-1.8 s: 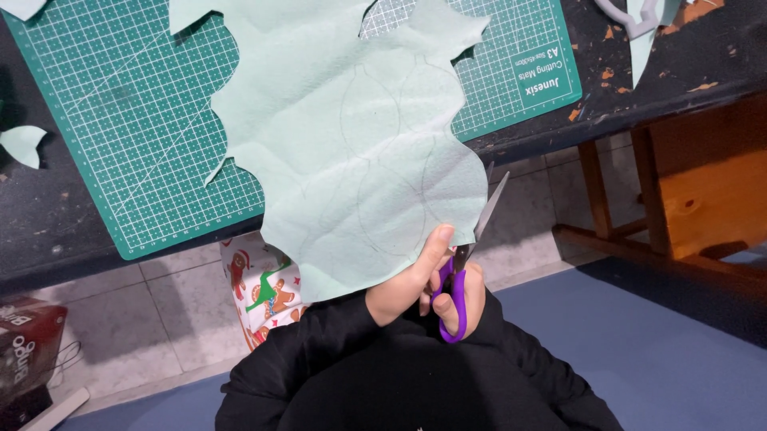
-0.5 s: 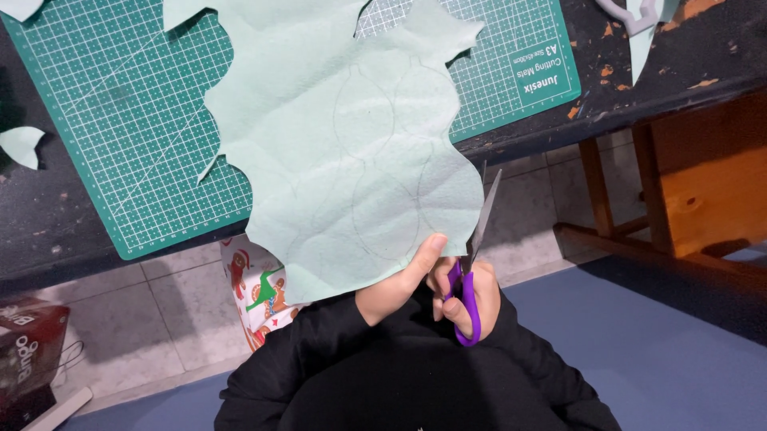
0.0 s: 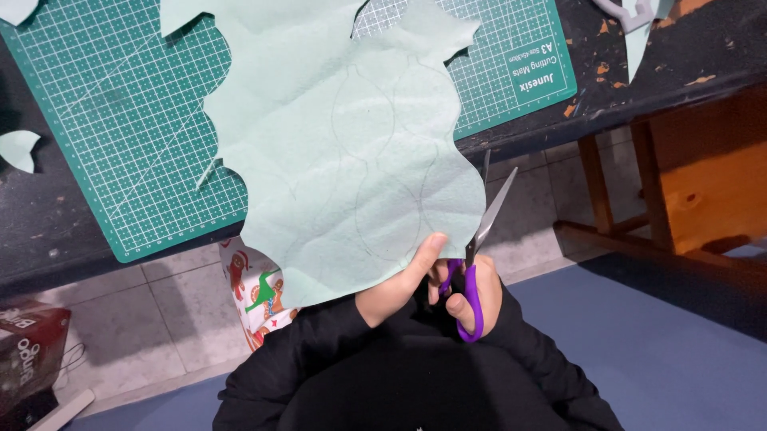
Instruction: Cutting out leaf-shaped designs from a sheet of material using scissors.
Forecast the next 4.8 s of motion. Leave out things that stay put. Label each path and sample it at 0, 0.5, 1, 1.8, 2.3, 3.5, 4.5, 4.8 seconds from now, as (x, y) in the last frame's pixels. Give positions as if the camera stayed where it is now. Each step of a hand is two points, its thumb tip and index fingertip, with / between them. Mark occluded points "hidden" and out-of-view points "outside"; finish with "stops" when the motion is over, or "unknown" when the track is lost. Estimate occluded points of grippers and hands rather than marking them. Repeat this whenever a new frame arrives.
large mint green felt sheet: (328, 132) (328, 132) (329, 134) (331, 140) (331, 142) (337, 148) stops
purple-handled scissors: (470, 257) (472, 257) (476, 261) (479, 263) (481, 263) (486, 263) (492, 268) (495, 270)
left hand: (440, 238)/(442, 276) (439, 240)/(446, 258) (436, 245)/(446, 234) (434, 256)/(440, 240) (432, 258)/(436, 236) (428, 271)/(436, 245) (426, 276)/(430, 243) (424, 277)/(428, 246)
right hand: (454, 306)/(442, 287) (457, 307)/(450, 292) (461, 312)/(458, 300) (469, 320)/(460, 301) (471, 319)/(466, 304) (484, 323)/(473, 305) (495, 327)/(494, 312) (496, 327)/(500, 314)

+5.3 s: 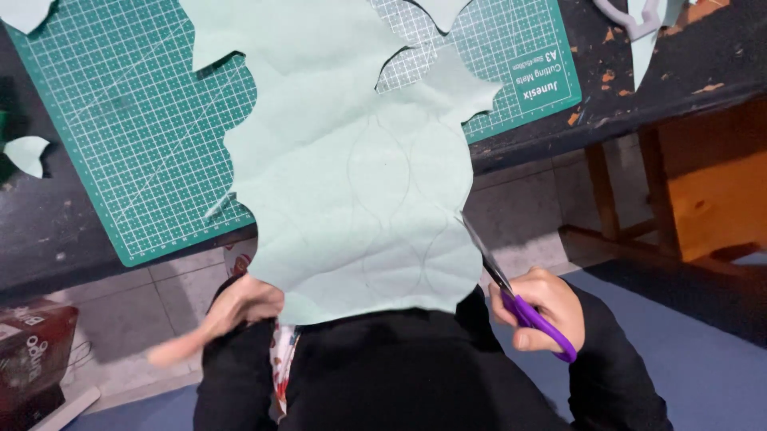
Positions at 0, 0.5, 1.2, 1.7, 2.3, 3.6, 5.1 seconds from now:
large mint green felt sheet: (342, 162) (352, 147) (338, 161) (336, 163) (337, 164) (342, 177) (346, 182)
purple-handled scissors: (501, 281) (508, 271) (489, 274) (489, 277) (493, 279) (489, 282) (482, 281)
left hand: (236, 303)/(282, 272) (336, 255)/(333, 218) (328, 261)/(319, 224) (326, 263)/(312, 223) (327, 264)/(313, 226) (331, 276)/(319, 251) (335, 284)/(315, 271)
right hand: (518, 344)/(524, 324) (516, 332)/(524, 317) (498, 330)/(501, 308) (501, 332)/(510, 315) (499, 337)/(520, 319) (502, 341)/(520, 316) (494, 322)/(501, 310)

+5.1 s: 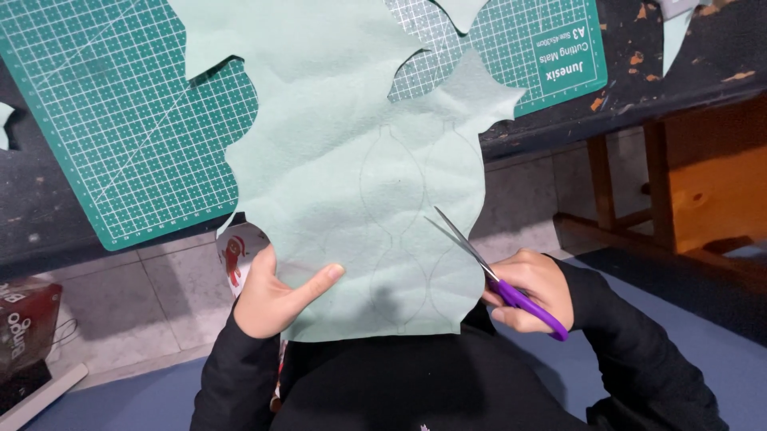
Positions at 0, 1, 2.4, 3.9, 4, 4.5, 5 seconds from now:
large mint green felt sheet: (350, 165) (342, 164) (330, 167) (333, 156) (334, 155) (330, 154) (329, 160)
purple-handled scissors: (490, 274) (477, 264) (469, 244) (497, 204) (496, 204) stops
left hand: (336, 274)/(315, 258) (339, 275)/(322, 244) (344, 279)/(324, 273) (375, 258)/(376, 231) stops
right hand: (501, 317)/(508, 305) (462, 311)/(446, 291) (434, 291)/(426, 261) (467, 269)/(457, 253) (470, 270)/(460, 254) (474, 274)/(464, 258) (475, 277)/(466, 259)

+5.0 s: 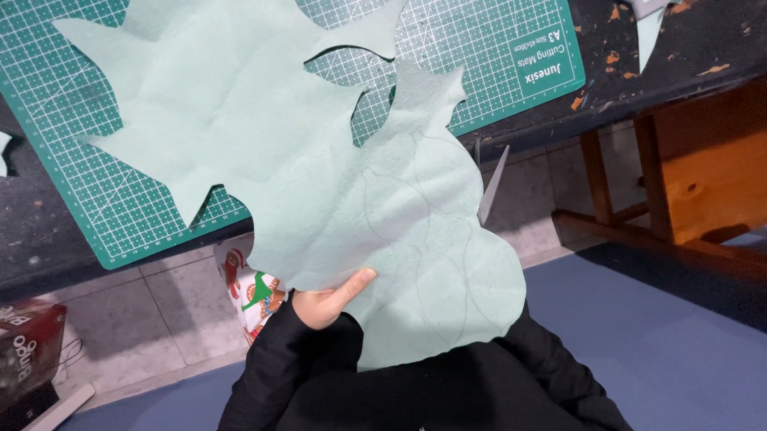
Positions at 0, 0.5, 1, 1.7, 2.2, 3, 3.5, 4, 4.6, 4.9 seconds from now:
purple-handled scissors: (484, 215) (482, 219) (479, 229) (480, 238) (480, 241) (478, 252) (476, 256) stops
left hand: (368, 276)/(367, 250) (363, 276)/(364, 251) (357, 280)/(357, 248) (357, 282)/(357, 249) (361, 285)/(361, 255) (353, 283)/(352, 245) (346, 279)/(346, 239) (345, 274)/(347, 246) stops
right hand: (472, 285)/(462, 268) (474, 288)/(464, 271) (448, 282)/(438, 259) (450, 293)/(443, 272) (446, 289)/(441, 269) (453, 300)/(451, 292) (458, 293)/(455, 295) (454, 298)/(459, 287) (457, 300)/(466, 291) (464, 299)/(473, 302)

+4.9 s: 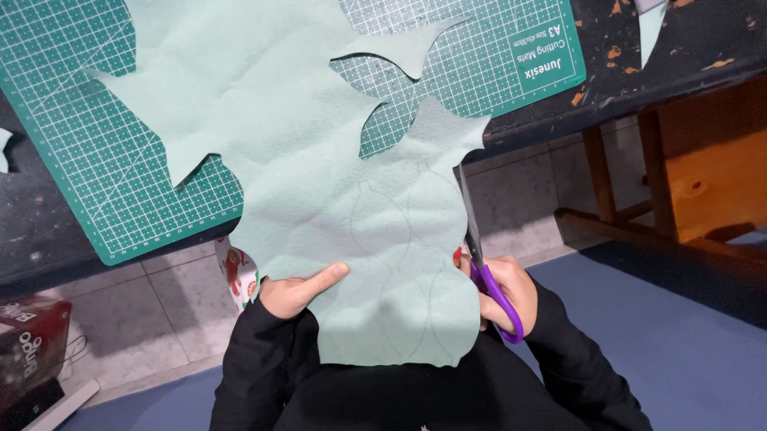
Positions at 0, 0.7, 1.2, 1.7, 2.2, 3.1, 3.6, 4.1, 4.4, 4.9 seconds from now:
large mint green felt sheet: (320, 171) (324, 178) (324, 177) (328, 180) (326, 180) (328, 182) (328, 183) (334, 185) stops
left hand: (342, 270)/(343, 244) (343, 274)/(347, 246) (339, 276)/(343, 249) (337, 283)/(343, 259) (336, 285)/(337, 262) (332, 287)/(333, 267) (328, 288)/(331, 260) (334, 290)/(336, 269) (333, 290)/(337, 265) (333, 289)/(336, 260)
right hand: (462, 294)/(472, 297) (468, 295)/(478, 290) (472, 294)/(485, 298) (473, 301)/(487, 292) (478, 301)/(498, 299) (487, 306)/(500, 293) (490, 303)/(507, 299) (487, 303)/(503, 291) (485, 297)/(503, 293) (486, 295)/(505, 292)

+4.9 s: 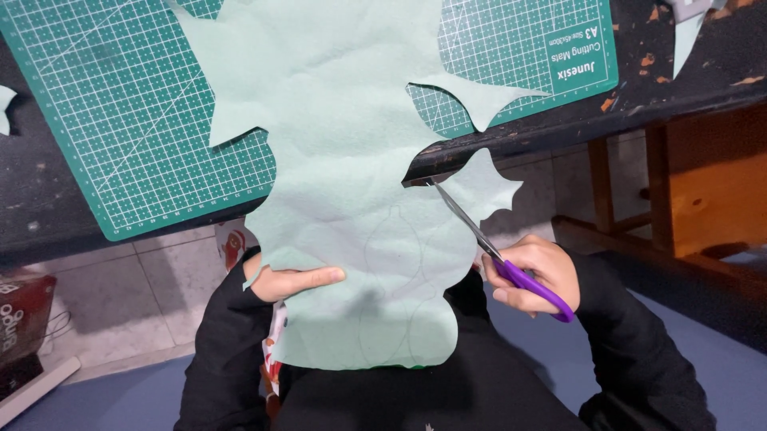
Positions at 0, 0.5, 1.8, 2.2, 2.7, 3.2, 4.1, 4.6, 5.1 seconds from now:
large mint green felt sheet: (348, 171) (348, 176) (355, 167) (351, 169) (353, 168) (349, 157) (328, 167) (314, 167) (311, 162)
purple-handled scissors: (494, 253) (482, 256) (485, 233) (477, 216) (478, 217) (473, 239) (465, 260) (467, 264) (465, 257)
left hand: (340, 278)/(344, 250) (347, 282)/(349, 265) (351, 279)/(354, 254) (353, 279)/(356, 256) (353, 280)/(352, 258) (314, 266)/(321, 223) (269, 275)/(289, 224) (252, 274)/(276, 226) (246, 268)/(273, 210)
right hand: (496, 293)/(516, 292) (478, 309)/(474, 296) (450, 279)/(434, 247) (430, 256)/(419, 231) (440, 267)/(431, 246) (461, 287)/(469, 283) (500, 324)/(494, 304) (502, 332)/(500, 307) (493, 326)/(505, 300)

